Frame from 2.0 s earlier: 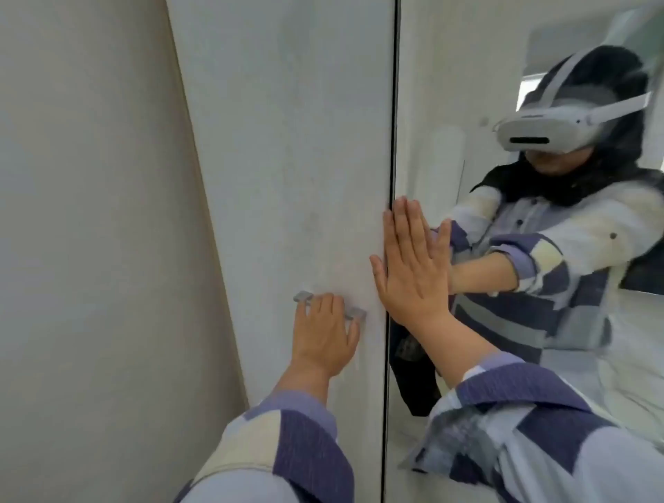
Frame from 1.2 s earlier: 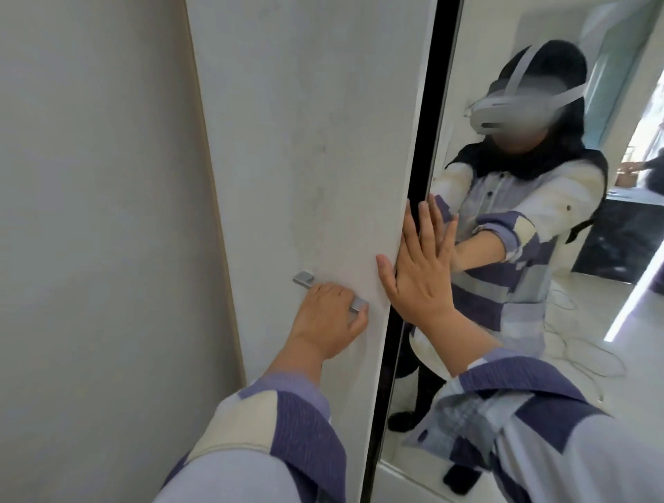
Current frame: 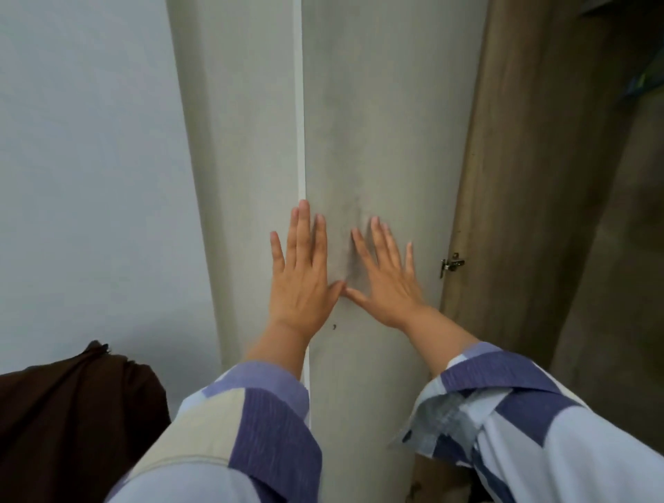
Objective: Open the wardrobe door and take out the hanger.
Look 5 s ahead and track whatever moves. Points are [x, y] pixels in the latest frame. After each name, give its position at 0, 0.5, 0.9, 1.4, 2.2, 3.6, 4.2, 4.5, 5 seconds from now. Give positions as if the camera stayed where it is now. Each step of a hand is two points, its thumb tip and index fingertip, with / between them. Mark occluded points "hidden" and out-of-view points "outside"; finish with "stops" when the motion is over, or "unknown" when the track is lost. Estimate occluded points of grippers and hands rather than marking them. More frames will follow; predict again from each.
white wardrobe door: [379, 207] [353, 199] [360, 196] [347, 187] [276, 369] stops
blue plastic hanger: hidden hidden hidden hidden [654, 33] [595, 34] [572, 111] [541, 174] [475, 278]
green plastic hanger: hidden hidden hidden hidden [662, 25] outside outside outside outside
left hand: [343, 278]/[313, 211] [307, 253]/[282, 199] [307, 245]/[293, 196] [321, 199]/[316, 165] [645, 48]/[646, 33] [593, 53]/[599, 56] [566, 128]/[567, 139] [539, 191]/[535, 208] [482, 318]/[476, 333]
right hand: [339, 286]/[358, 227] [318, 251]/[333, 195] [332, 244]/[339, 197] [361, 216]/[357, 183] outside outside outside [573, 149]/[586, 162] [472, 268]/[472, 274]

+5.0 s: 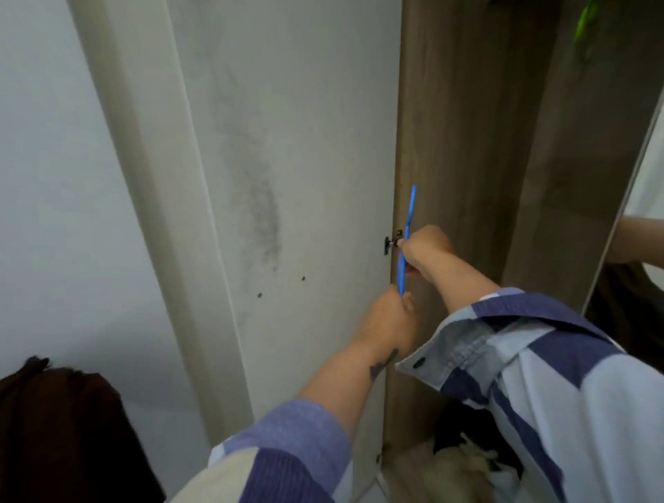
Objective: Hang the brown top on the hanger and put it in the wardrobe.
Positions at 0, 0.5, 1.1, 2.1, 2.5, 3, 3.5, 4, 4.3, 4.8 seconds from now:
blue plastic hanger: [404, 254] [252, 372] outside [27, 402] outside outside outside outside outside outside
brown top: [67, 436] [67, 436] [67, 436] outside outside outside outside outside outside outside
left hand: [408, 289]/[407, 304] [158, 365]/[163, 331] outside outside outside unknown
right hand: [402, 246]/[404, 251] [288, 329]/[280, 338] outside/[27, 442] [11, 373]/[51, 377] outside outside outside outside outside outside

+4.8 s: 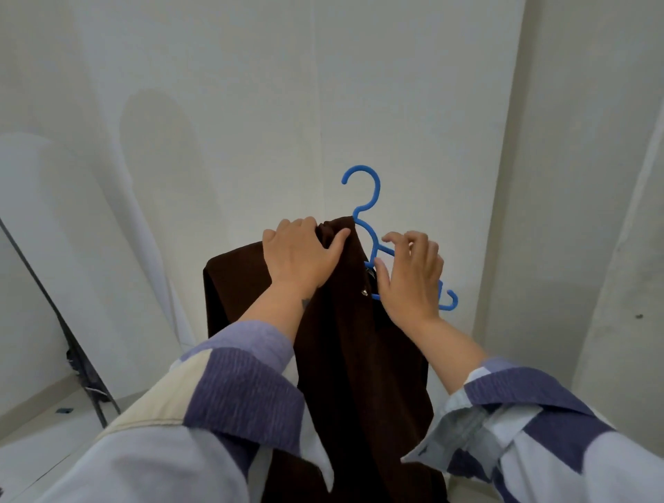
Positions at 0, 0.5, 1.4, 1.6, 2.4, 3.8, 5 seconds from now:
blue plastic hanger: [363, 254] [369, 240] [608, 248] outside hidden outside hidden
brown top: [348, 368] [351, 362] [570, 450] outside outside outside hidden
left hand: [347, 225]/[316, 242] [349, 210]/[320, 232] [512, 205]/[467, 242] [605, 201]/[545, 243] outside outside unknown
right hand: [378, 261]/[386, 240] [403, 308]/[418, 303] outside outside outside outside unknown

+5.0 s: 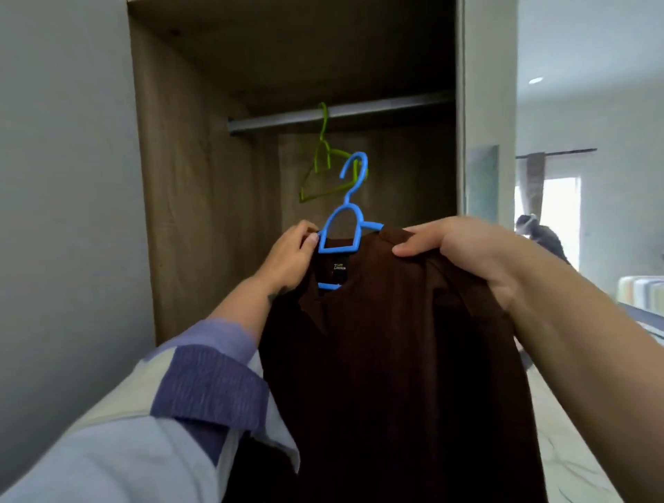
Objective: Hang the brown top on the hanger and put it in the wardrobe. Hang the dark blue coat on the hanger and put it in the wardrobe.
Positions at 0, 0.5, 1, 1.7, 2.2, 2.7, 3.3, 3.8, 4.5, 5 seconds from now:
blue plastic hanger: [340, 236] [356, 220] [339, 171] [343, 153] [344, 152] [393, 156] hidden hidden hidden hidden
green plastic hanger: [324, 164] [318, 158] [313, 165] [302, 156] [294, 171] [269, 313] outside hidden hidden hidden
brown top: [384, 384] [394, 359] [365, 311] [350, 277] [352, 285] [379, 279] [379, 279] [379, 279] hidden hidden
left hand: [311, 236]/[318, 235] [359, 163]/[338, 167] [297, 180]/[298, 177] [293, 177]/[293, 167] [292, 192]/[288, 180] [307, 358]/[291, 344] unknown
right hand: [395, 261]/[370, 252] [372, 237]/[376, 231] [342, 174]/[347, 174] [342, 162]/[349, 161] [331, 170]/[347, 151] [313, 310]/[320, 297] outside unknown

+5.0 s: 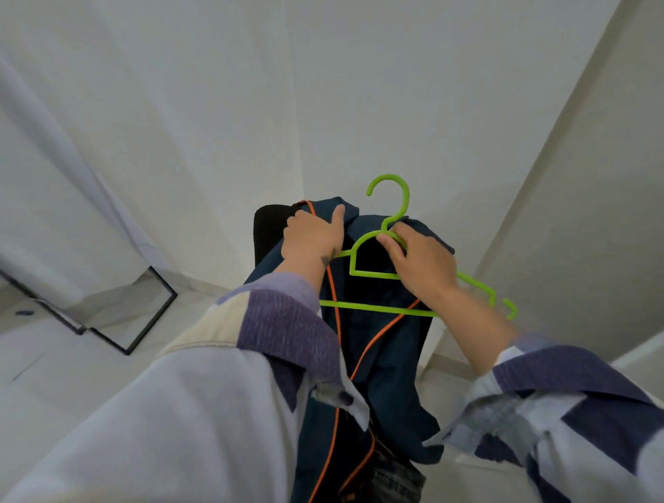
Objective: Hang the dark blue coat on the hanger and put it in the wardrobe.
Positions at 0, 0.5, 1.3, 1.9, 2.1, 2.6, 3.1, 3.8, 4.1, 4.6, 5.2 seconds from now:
green plastic hanger: [378, 263] [375, 262] [363, 303] [250, 398] [225, 378] [200, 287] [181, 209] [314, 247] hidden hidden hidden
dark blue coat with orange trim: [363, 342] [347, 340] [264, 433] outside outside outside outside outside hidden hidden hidden
left hand: [339, 204]/[300, 217] [283, 212]/[276, 215] [64, 245]/[93, 226] [19, 308]/[79, 247] [38, 352]/[82, 267] [11, 258]/outside outside unknown
right hand: [382, 231]/[391, 244] [380, 230]/[389, 247] [378, 239]/[410, 279] [257, 354]/[291, 334] [251, 305]/[270, 354] [216, 261]/[259, 217] [281, 414]/[317, 370] outside unknown

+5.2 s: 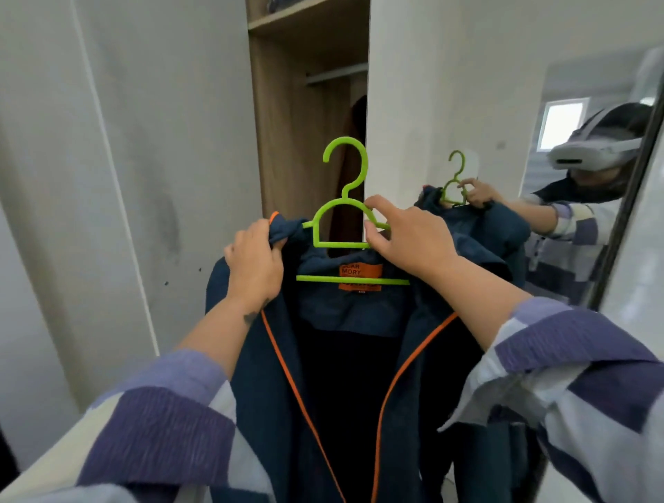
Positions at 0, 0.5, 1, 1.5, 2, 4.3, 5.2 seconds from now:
green plastic hanger: [341, 232] [390, 232] [415, 213] [388, 189] [334, 177] [339, 86] [336, 100]
dark blue coat with orange trim: [348, 373] [379, 384] [409, 335] [385, 303] [337, 273] [338, 180] [329, 168]
left hand: [272, 235]/[269, 237] [341, 228]/[331, 238] [345, 216]/[345, 224] [324, 191]/[327, 195] [301, 181]/[302, 180] [337, 91]/[340, 93] [338, 104]/[335, 100]
right hand: [366, 220]/[366, 201] [413, 216]/[421, 207] [438, 195]/[451, 194] [436, 187]/[436, 193] [358, 187]/[354, 192] [348, 116]/[358, 109] [350, 117]/[361, 102]

